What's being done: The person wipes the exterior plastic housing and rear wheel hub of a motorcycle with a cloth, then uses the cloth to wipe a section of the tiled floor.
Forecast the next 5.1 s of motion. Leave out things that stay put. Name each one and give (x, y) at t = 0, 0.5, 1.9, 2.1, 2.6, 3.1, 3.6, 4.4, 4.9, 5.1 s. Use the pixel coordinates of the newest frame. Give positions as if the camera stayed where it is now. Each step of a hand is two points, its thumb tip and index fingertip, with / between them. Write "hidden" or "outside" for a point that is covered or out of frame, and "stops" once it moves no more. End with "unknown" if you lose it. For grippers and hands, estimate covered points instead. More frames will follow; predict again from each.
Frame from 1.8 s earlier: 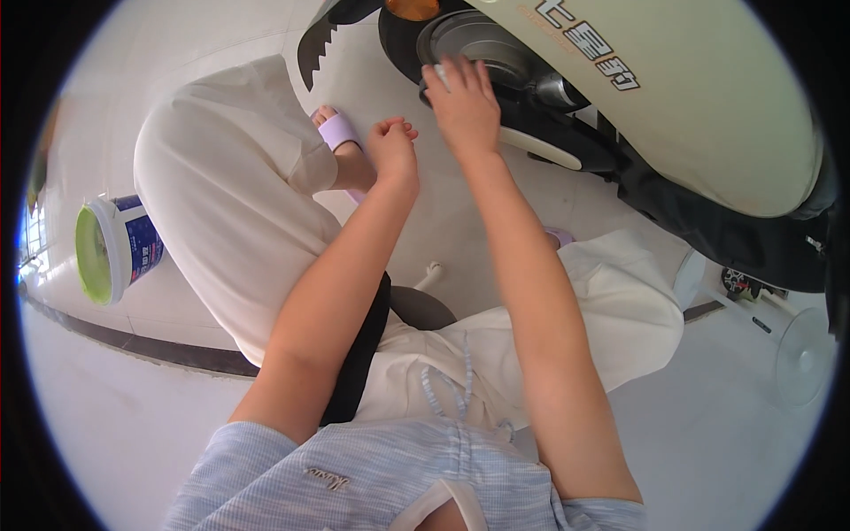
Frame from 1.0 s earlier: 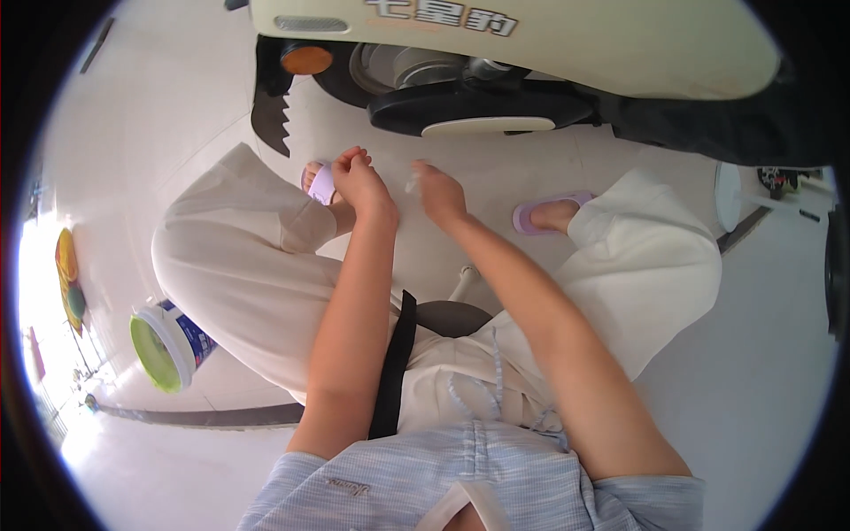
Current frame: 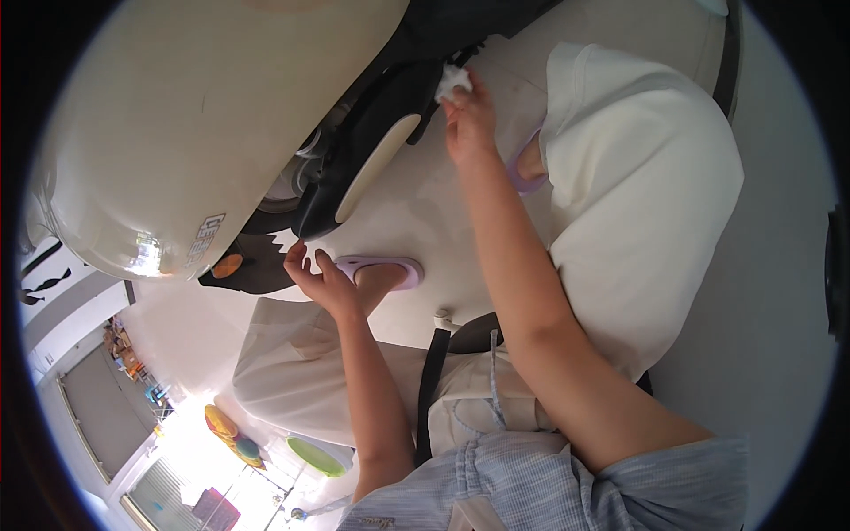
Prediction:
white cleaning cloth: (453, 82) (414, 105) (378, 69) (347, 117) (424, 87) (357, 144) (316, 137) (298, 222) (294, 200) (293, 192)
left hand: (317, 254)/(304, 244) (357, 237)/(313, 215) (338, 272)/(302, 249) (346, 269)/(312, 247) (355, 262)/(321, 242) (368, 246)/(337, 229) (364, 244)/(344, 229) (291, 231)/(300, 218) (306, 142)/(309, 140) (324, 133)/(324, 128)
right hand: (455, 91)/(464, 69) (411, 130)/(414, 96) (364, 80)/(394, 57) (333, 124)/(359, 92) (431, 93)/(437, 71) (365, 140)/(360, 129) (317, 132)/(307, 129) (336, 182)/(328, 170) (394, 149)/(376, 140) (397, 145)/(378, 136)

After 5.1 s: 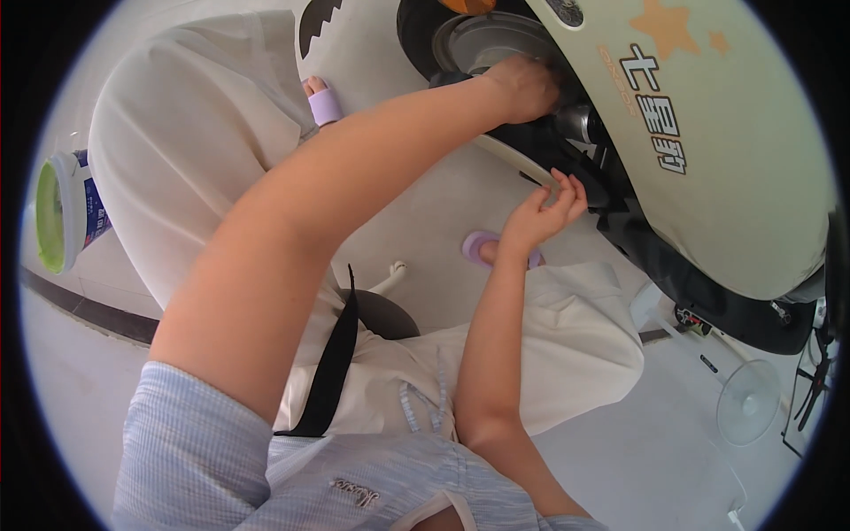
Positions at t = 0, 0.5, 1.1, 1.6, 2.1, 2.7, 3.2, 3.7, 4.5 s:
white cleaning cloth: (491, 66) (495, 52) (518, 62) (537, 71) (474, 55) (483, 51) (492, 48) (466, 64) (468, 57)
left hand: (549, 106)/(544, 97) (505, 75)/(491, 60) (558, 101)/(573, 96) (529, 99)/(522, 91) (475, 65)/(470, 65) (467, 61)/(468, 68) (509, 66)/(493, 67) (467, 66)/(468, 76) (469, 40)/(473, 32)
right hand: (548, 189)/(556, 171) (557, 139)/(564, 112) (561, 178)/(565, 152) (567, 202)/(572, 180) (565, 200)/(576, 181) (556, 199)/(579, 184) (550, 193)/(578, 179) (549, 195)/(578, 183) (563, 184)/(584, 160)

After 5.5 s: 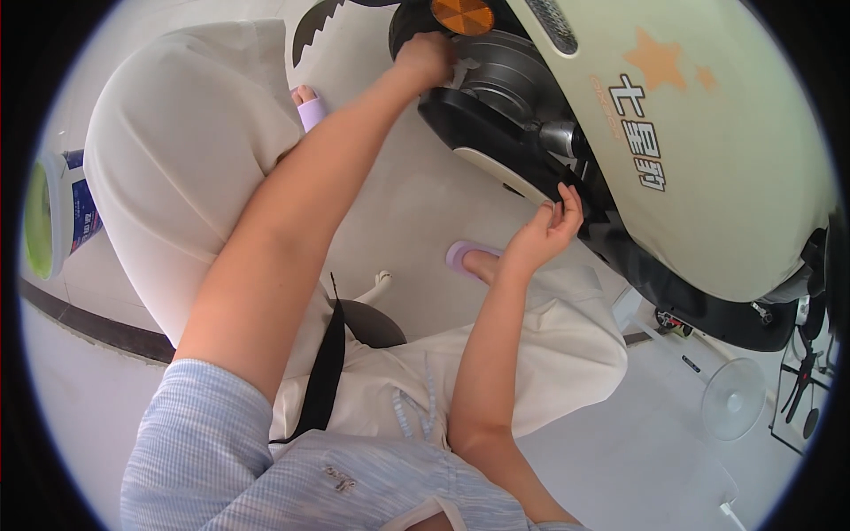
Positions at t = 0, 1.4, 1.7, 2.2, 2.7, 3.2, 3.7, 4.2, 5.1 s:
white cleaning cloth: (460, 73) hidden (494, 93) (481, 87) (470, 81) (494, 90) (520, 101) (496, 95) (493, 88)
left hand: (445, 75)/(451, 61) (549, 99)/(557, 89) (504, 66)/(523, 52) (547, 102)/(554, 93) (468, 64)/(461, 55) (545, 96)/(548, 81) (518, 87)/(535, 74) (503, 77)/(523, 64) (489, 70)/(503, 51)

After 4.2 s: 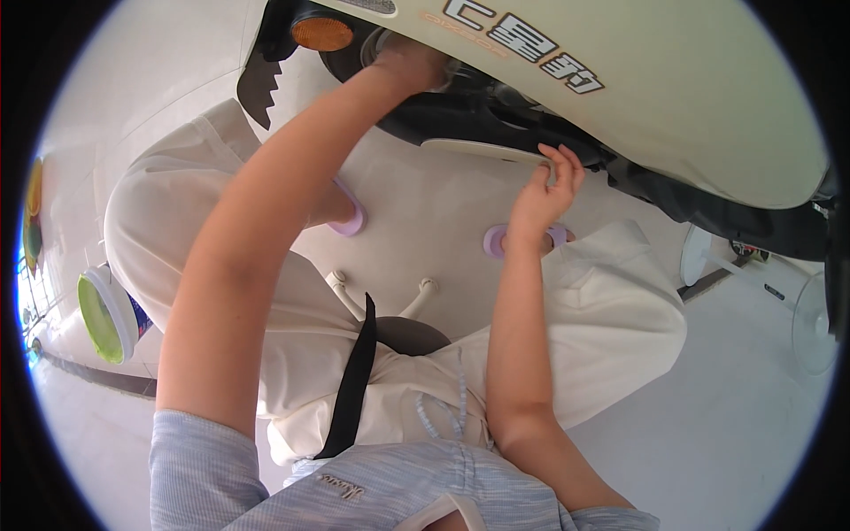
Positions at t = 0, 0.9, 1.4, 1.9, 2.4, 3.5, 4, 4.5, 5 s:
white cleaning cloth: (448, 74) (431, 72) (419, 70) (419, 163) (431, 151) (450, 186) (469, 151) (474, 147) (458, 150)
left hand: (445, 55)/(457, 33) (431, 55)/(435, 31) (398, 87)/(412, 61) (383, 160)/(418, 126) (419, 187)/(431, 157) (401, 159)/(414, 161) (450, 170)/(440, 104) (451, 134)/(447, 130) (493, 174)/(502, 154)
right hand: (544, 167)/(541, 148) (551, 171)/(547, 153) (523, 152)/(530, 131) (475, 161)/(469, 144) (454, 170)/(452, 163) (507, 186)/(489, 177) (523, 132)/(489, 128) (505, 141)/(519, 119) (501, 174)/(494, 149)

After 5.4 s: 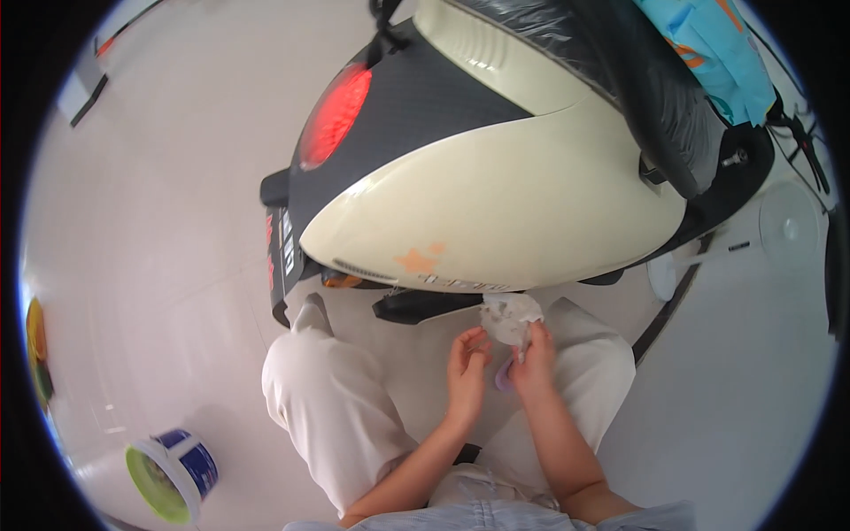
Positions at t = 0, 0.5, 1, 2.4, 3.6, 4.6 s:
white cleaning cloth: (510, 319) (580, 317) (641, 408) (558, 346) (520, 310) (515, 282)
left hand: (481, 346)/(482, 329) (456, 358)/(461, 345) (423, 378)/(433, 361) (452, 296)/(467, 269) (443, 299)/(450, 269) (435, 300)/(444, 269)
right hand: (534, 320)/(524, 315) (611, 322)/(599, 304) (655, 430)/(659, 411) (541, 343)/(553, 338) (523, 326)/(527, 312) (511, 305)/(507, 291)

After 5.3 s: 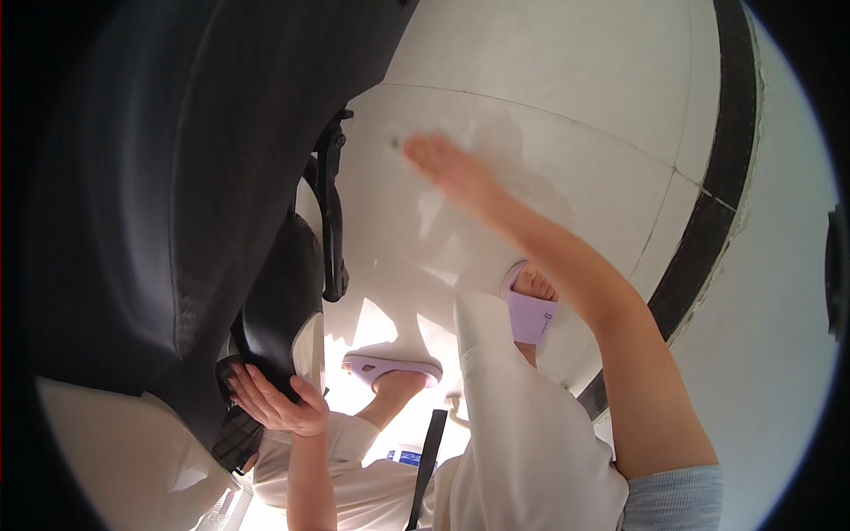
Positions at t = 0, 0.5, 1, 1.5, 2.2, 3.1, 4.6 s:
white cleaning cloth: (401, 147) (372, 201) (348, 251) (372, 235) (413, 207) (521, 164) (407, 312)
left hand: (288, 378)/(244, 363) (290, 375)/(245, 359) (288, 381)/(241, 367) (293, 382)/(243, 369) (287, 374)/(246, 356) (289, 357)/(252, 348) (396, 306)/(395, 306)
right hand: (435, 172)/(409, 156) (425, 34)/(413, 9) (353, 247)/(346, 241) (309, 109)/(307, 90) (435, 210)/(405, 186) (514, 195)/(485, 168) (510, 283)/(499, 282)

